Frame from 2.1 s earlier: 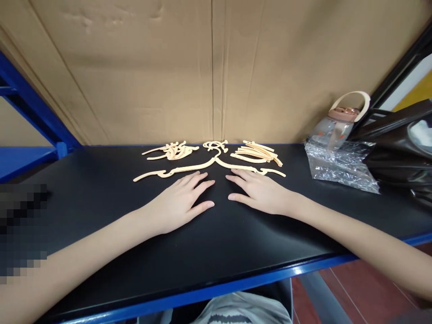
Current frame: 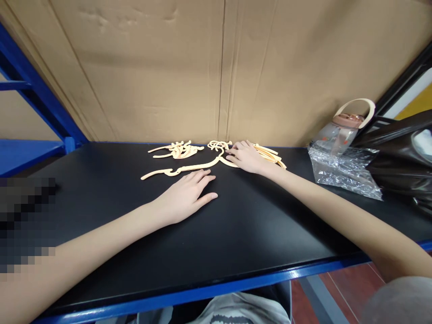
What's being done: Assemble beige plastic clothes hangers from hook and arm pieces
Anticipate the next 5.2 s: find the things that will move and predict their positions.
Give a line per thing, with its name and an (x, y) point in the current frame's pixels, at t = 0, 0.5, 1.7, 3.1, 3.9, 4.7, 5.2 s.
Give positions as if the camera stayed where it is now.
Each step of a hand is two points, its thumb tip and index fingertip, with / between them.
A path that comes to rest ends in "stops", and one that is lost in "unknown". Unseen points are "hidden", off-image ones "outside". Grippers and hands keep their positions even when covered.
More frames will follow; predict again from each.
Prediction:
beige hanger hook: (228, 146) (241, 142) (234, 200) (234, 201) (241, 200) stops
slotted beige hanger arm: hidden hidden (262, 151) (262, 135) (228, 183) stops
curved beige hanger arm: hidden hidden (258, 154) (253, 142) (218, 193) (218, 191) (219, 188)
left hand: (217, 194)/(215, 178) (217, 190)/(208, 163) (227, 219)/(226, 199) (229, 218)/(228, 199) (182, 161)/(183, 158) (171, 161)/(175, 160) (168, 144)/(169, 143)
right hand: (228, 156)/(227, 154) (242, 159)/(240, 162) (261, 157)/(260, 148) (263, 147)/(262, 146) (230, 199)/(233, 192) (231, 197)/(231, 191) (231, 198)/(225, 185)

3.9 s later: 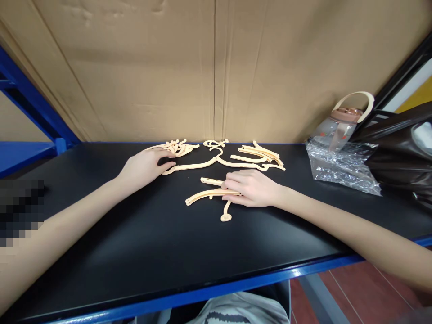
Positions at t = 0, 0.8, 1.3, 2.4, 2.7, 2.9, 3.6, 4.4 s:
notched beige hanger end piece: (166, 148) (165, 151) (171, 142) (220, 194) (218, 200) stops
left hand: (175, 161)/(176, 157) (163, 161)/(168, 160) (158, 143)/(160, 142) (200, 172)/(200, 171) (168, 157)/(171, 152) (165, 160)/(170, 160) (150, 165)/(171, 157) (170, 165)/(170, 170)
right hand: (224, 199)/(227, 192) (224, 197)/(225, 190) (224, 198)/(219, 185) (224, 190)/(228, 185) stops

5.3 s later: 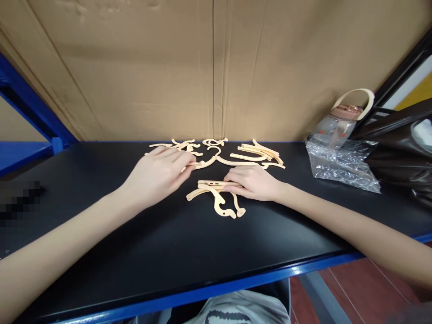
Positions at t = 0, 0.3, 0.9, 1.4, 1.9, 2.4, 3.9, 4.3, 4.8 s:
beige hanger hook: (235, 198) (235, 198) (235, 198) (235, 198) (235, 198) (234, 201) (213, 204) (215, 198) (224, 200)
curved beige hanger arm: (209, 189) (219, 188) (218, 181) (218, 181) (217, 181) (218, 181) (221, 177) stops
notched beige hanger end piece: (217, 197) (217, 197) (217, 197) (215, 204) (212, 205) (206, 210) (177, 221) stops
notched beige hanger end piece: (192, 166) (211, 197) (203, 205) (197, 213) (193, 215) (186, 219) (186, 214) stops
left hand: (192, 167)/(189, 167) (214, 198)/(212, 196) (212, 200)/(213, 193) (209, 201)/(215, 195) (210, 197)/(210, 195) (211, 195)/(206, 196) (204, 193)/(212, 188) (206, 185)/(212, 177) (211, 190)/(215, 179)
right hand: (224, 189)/(227, 185) (225, 188)/(227, 185) (226, 181)/(227, 183) (227, 183)/(226, 179) (226, 203)/(238, 193) (226, 196)/(226, 193) (223, 199)/(224, 190) (222, 195)/(220, 188) (223, 193)/(223, 190)

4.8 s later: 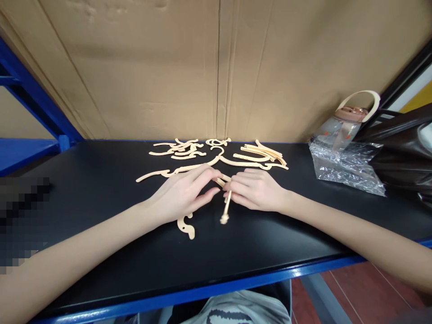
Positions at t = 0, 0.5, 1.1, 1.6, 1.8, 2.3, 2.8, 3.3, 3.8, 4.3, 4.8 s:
beige hanger hook: (228, 200) (244, 164) (230, 176) (227, 183) (230, 188) (231, 191) (231, 189) (225, 190) (223, 194) (228, 194) (230, 194)
notched beige hanger end piece: (182, 220) (193, 226) (195, 214) (198, 210) stops
left hand: (216, 190)/(219, 179) (220, 225)/(230, 191) (218, 200)/(223, 186) (217, 198)/(220, 186) (217, 194)/(219, 188) (216, 194)/(219, 185) (215, 195)/(224, 179) (215, 189)/(220, 184) (213, 183)/(217, 176) (213, 186)/(215, 181) (212, 186)/(215, 182)
right hand: (227, 192)/(227, 190) (236, 166)/(234, 174) (230, 177)/(230, 182) (229, 184)/(225, 184) (229, 186)/(222, 186) (228, 188)/(221, 187) (230, 190)/(219, 185) (227, 191)/(219, 188) (224, 207)/(225, 196) (225, 208)/(230, 196) (224, 205)/(232, 199)

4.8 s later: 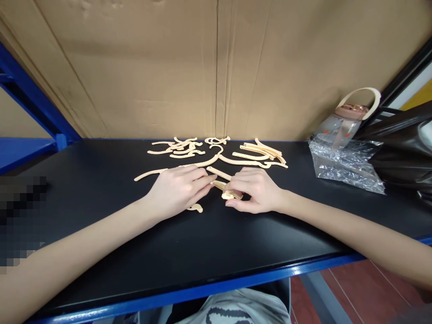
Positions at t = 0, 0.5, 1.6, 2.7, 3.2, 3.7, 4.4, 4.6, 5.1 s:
beige hanger hook: (229, 193) (227, 189) (229, 156) (227, 174) (227, 174) (225, 177) (227, 166) (230, 162) (231, 160)
slotted beige hanger arm: (219, 184) (216, 183) (220, 186) (217, 183) (212, 176) (214, 184) (220, 179) (223, 175) (225, 174)
left hand: (211, 185)/(214, 180) (210, 179)/(212, 175) (213, 187)/(217, 183) (206, 182)/(210, 179) (196, 171)/(201, 172) (205, 174)/(201, 175) (203, 187)/(220, 179) (193, 189)/(221, 182) (192, 188)/(223, 181)
right hand: (222, 204)/(231, 198) (224, 199)/(223, 190) (226, 180)/(227, 169) (224, 184)/(224, 174) (225, 185)/(225, 174) (225, 190)/(224, 179) (231, 177)/(229, 170) (233, 173)/(232, 166) (236, 169)/(233, 162)

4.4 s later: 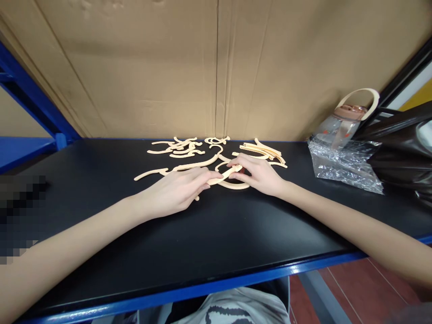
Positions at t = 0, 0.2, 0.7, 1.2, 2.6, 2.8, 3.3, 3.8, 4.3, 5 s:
beige hanger hook: (227, 166) (229, 161) (231, 159) (232, 171) (237, 171) (239, 164) (226, 150) (228, 156) (216, 170) (223, 156)
slotted beige hanger arm: (219, 178) (223, 174) (224, 174) (224, 184) (213, 188) (211, 188) (215, 187) (213, 186) (213, 186) (213, 182)
curved beige hanger arm: (230, 185) (230, 185) (230, 185) (230, 185) (230, 185) (230, 185) (230, 185) (230, 185) (230, 185) (216, 165)
notched beige hanger end piece: (196, 198) (196, 198) (196, 198) hidden (166, 173) (164, 173) (169, 172) stops
left hand: (202, 186)/(220, 179) (193, 188)/(220, 181) (192, 187)/(222, 180) (217, 199)/(225, 189) (213, 191)/(207, 190) (214, 190)/(205, 190) (215, 192)/(209, 190) (213, 191)/(209, 189) (214, 189)/(213, 186) (212, 184)/(209, 184)
right hand: (230, 176)/(228, 169) (233, 172)/(231, 165) (235, 169)/(232, 161) (231, 179)/(227, 176) (229, 178)/(232, 175) (231, 179)/(231, 173) (230, 177)/(222, 174) (231, 177)/(221, 172) (226, 182)/(222, 184) (231, 178)/(222, 180)

